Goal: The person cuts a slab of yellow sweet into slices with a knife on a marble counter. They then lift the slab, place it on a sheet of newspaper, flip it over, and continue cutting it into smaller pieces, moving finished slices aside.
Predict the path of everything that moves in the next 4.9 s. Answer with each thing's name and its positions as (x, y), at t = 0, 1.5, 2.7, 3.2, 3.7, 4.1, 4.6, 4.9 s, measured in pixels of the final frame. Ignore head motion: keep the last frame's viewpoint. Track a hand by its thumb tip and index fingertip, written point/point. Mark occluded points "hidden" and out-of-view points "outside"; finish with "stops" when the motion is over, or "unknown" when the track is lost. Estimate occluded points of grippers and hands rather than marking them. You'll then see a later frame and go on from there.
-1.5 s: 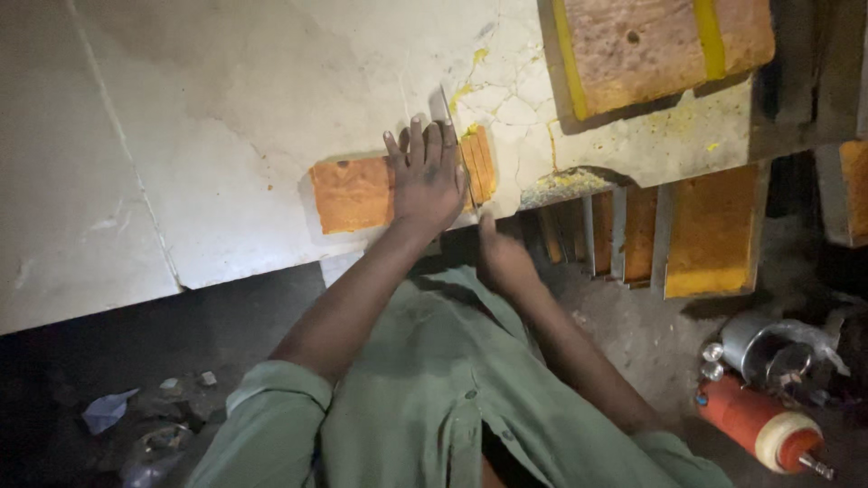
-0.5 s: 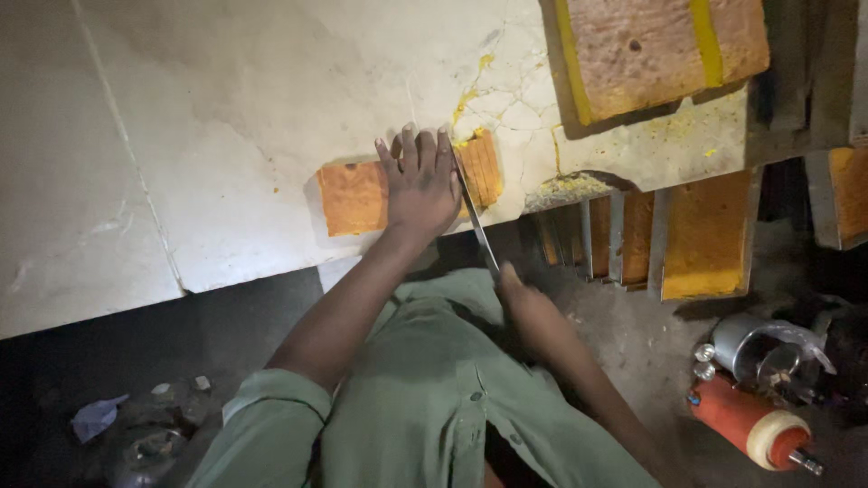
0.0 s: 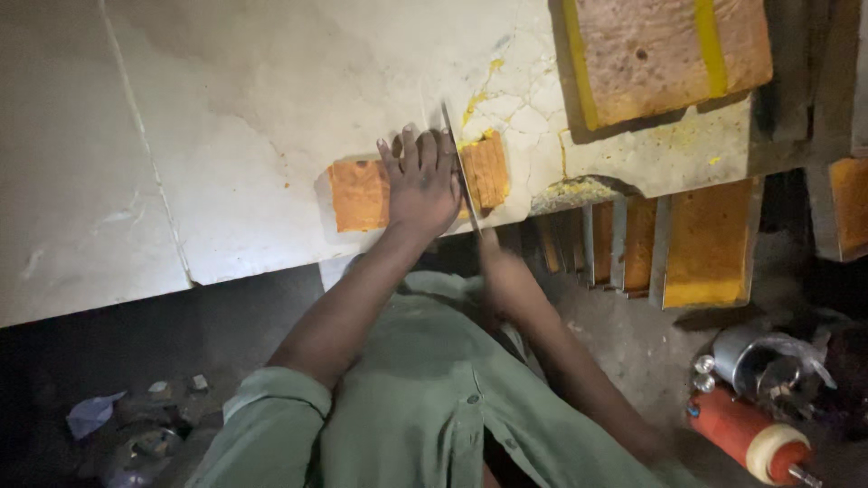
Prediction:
long knife: (461, 169) (445, 159) (434, 158) (439, 195) (445, 222) (404, 126) (405, 135) (429, 226)
left hand: (453, 178)/(442, 130) (440, 179)/(424, 134) (427, 180)/(411, 135) (423, 182)/(406, 139) (416, 183)/(401, 137) (408, 179)/(390, 131) (405, 183)/(388, 135) (403, 186)/(386, 140)
right hand: (476, 279)/(489, 240) (465, 266)/(475, 226) (460, 267)/(468, 225) (465, 302)/(477, 254) (456, 279)/(460, 268) (424, 243)/(429, 210) (420, 246)/(431, 209) (434, 303)/(446, 271)

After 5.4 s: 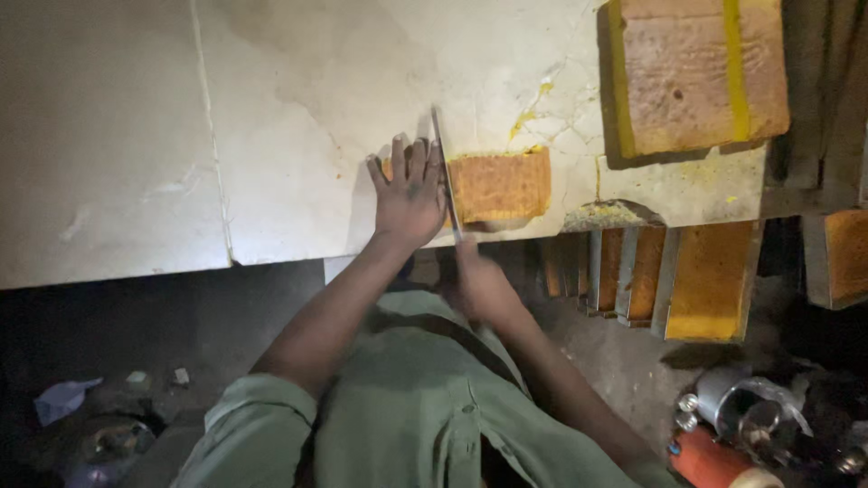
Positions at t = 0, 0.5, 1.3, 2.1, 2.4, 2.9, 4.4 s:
long knife: (448, 176) (435, 140) (432, 161) (440, 232) (418, 135) (419, 163) (399, 137)
left hand: (440, 190)/(431, 144) (433, 183)/(422, 138) (429, 187)/(419, 143) (421, 192)/(411, 146) (413, 189)/(406, 141) (410, 188)/(402, 142) (396, 188)/(387, 145)
right hand: (452, 277)/(464, 239) (425, 245)/(450, 199) (436, 274)/(450, 232) (446, 296)/(449, 280) (422, 247)/(438, 203) (427, 272)/(443, 225) (399, 256)/(424, 211)

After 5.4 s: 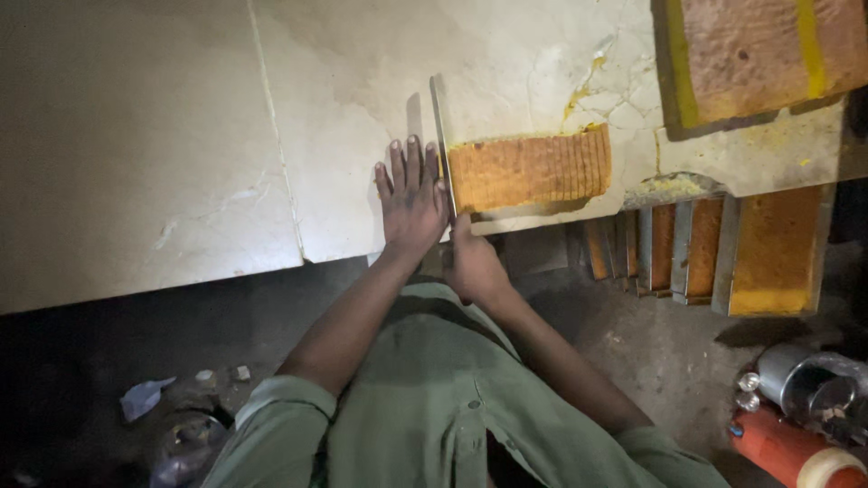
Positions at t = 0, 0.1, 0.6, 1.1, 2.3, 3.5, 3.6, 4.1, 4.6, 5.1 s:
long knife: (443, 149) (446, 155) (446, 144) (633, 151) outside (653, 187) (673, 172) (738, 136) (628, 82) (581, 168)
orange-crusted yellow sweet slab: (716, 56) (716, 56) (716, 56) (716, 56) (716, 56) (716, 56) (716, 56) (716, 56) (565, 158) (532, 178)
thin yellow end slice: (441, 165) (444, 170) (437, 186) (392, 57) outside hidden hidden hidden hidden hidden
left hand: (439, 184)/(430, 145) (439, 185)/(431, 144) (427, 181)/(408, 143) (429, 63)/(385, 22) outside (616, 227)/(627, 194) (623, 222)/(635, 195) outside (491, 149)/(466, 107) (561, 210)/(574, 140)
right hand: (447, 253)/(461, 228) (453, 269)/(465, 243) (451, 257)/(466, 231) (592, 239)/(618, 216) outside (623, 251)/(636, 260) (644, 244)/(655, 245) (698, 190)/(701, 188) (624, 174)/(623, 164) (587, 256)/(595, 234)

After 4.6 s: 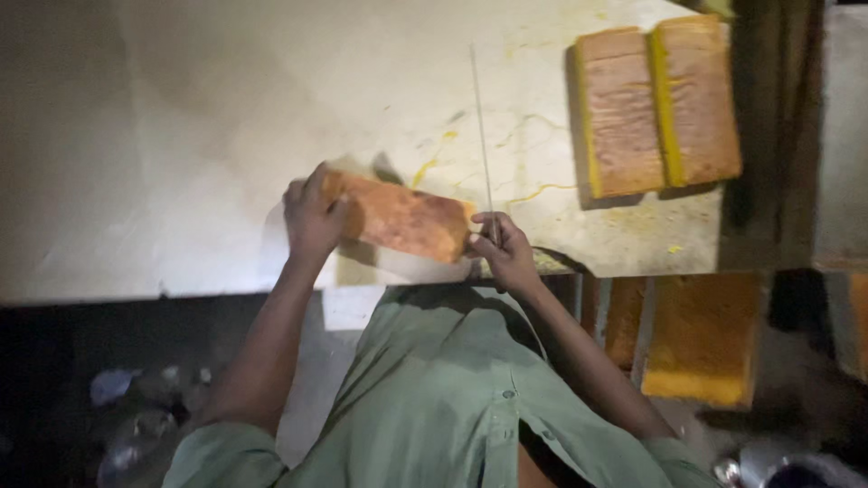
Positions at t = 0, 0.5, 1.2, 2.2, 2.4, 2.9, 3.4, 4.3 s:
long knife: (484, 149) (452, 225) (420, 218) (480, 265) (449, 233) (365, 102) (419, 243) (431, 235)
orange-crusted yellow sweet slab: (399, 218) (349, 236) (319, 247) (334, 222) (347, 189) (351, 192) (347, 193) (336, 246)
left hand: (353, 200)/(329, 160) (411, 266)/(418, 202) (411, 239)/(401, 193) (395, 214)/(399, 184) (365, 130)/(348, 92) (370, 146)/(361, 105) (375, 145)/(353, 98) (399, 258)/(403, 200)
right hand: (479, 237)/(482, 227) (453, 313)/(462, 292) (426, 308)/(439, 286) (473, 346)/(486, 338) (441, 322)/(458, 297) (364, 190)/(385, 167) (429, 329)/(444, 299) (431, 315)/(439, 315)

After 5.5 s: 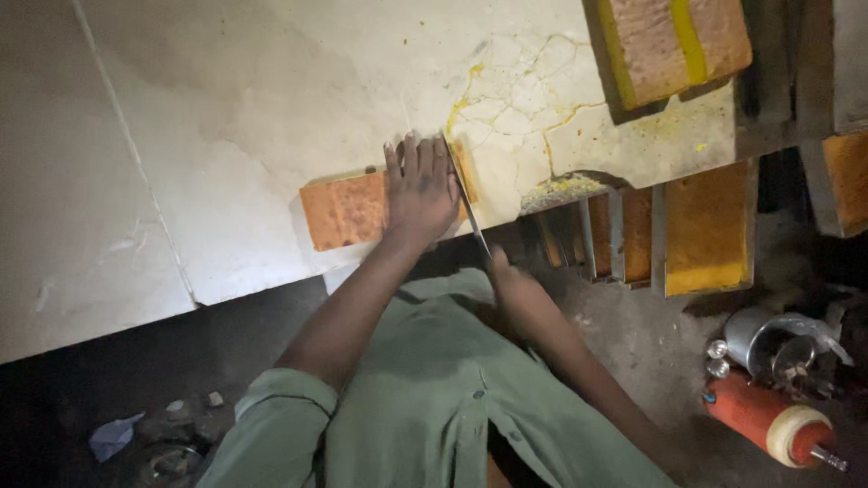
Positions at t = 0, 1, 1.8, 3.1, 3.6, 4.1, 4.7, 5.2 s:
long knife: (465, 198) (442, 150) (422, 123) (416, 146) (407, 127) (414, 158) (410, 159) (421, 203)
left hand: (452, 177)/(436, 137) (443, 181)/(426, 139) (434, 180)/(415, 138) (419, 184)/(401, 142) (415, 185)/(395, 140) (411, 187)/(391, 144) (407, 191)/(385, 147) (404, 197)/(381, 151)
right hand: (485, 287)/(494, 246) (464, 253)/(472, 216) (445, 235)/(454, 203) (429, 249)/(445, 227) (429, 242)/(439, 204) (445, 264)/(451, 216) (437, 263)/(444, 229) (451, 270)/(456, 271)

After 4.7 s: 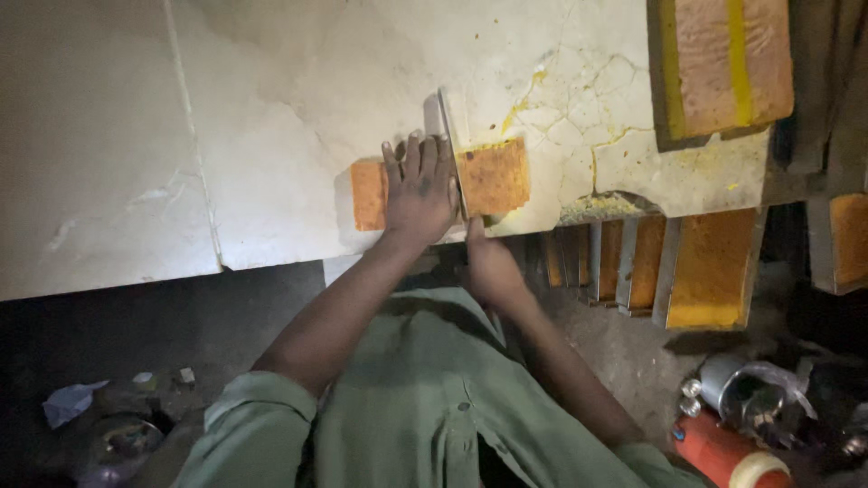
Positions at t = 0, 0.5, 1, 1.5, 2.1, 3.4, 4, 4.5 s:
long knife: (453, 156) (455, 201) (465, 231) (443, 175) (436, 172) (418, 175) (415, 151) (404, 130)
left hand: (453, 186)/(440, 138) (449, 191)/(434, 142) (442, 188)/(429, 141) (436, 183)/(422, 139) (428, 185)/(415, 139) (410, 182)/(398, 138) stops
right hand: (463, 263)/(475, 230) (477, 272)/(479, 274) (475, 300)/(478, 270) (458, 266)/(465, 251) (447, 289)/(462, 245) (426, 290)/(442, 238) (420, 278)/(439, 233) (413, 242)/(430, 204)

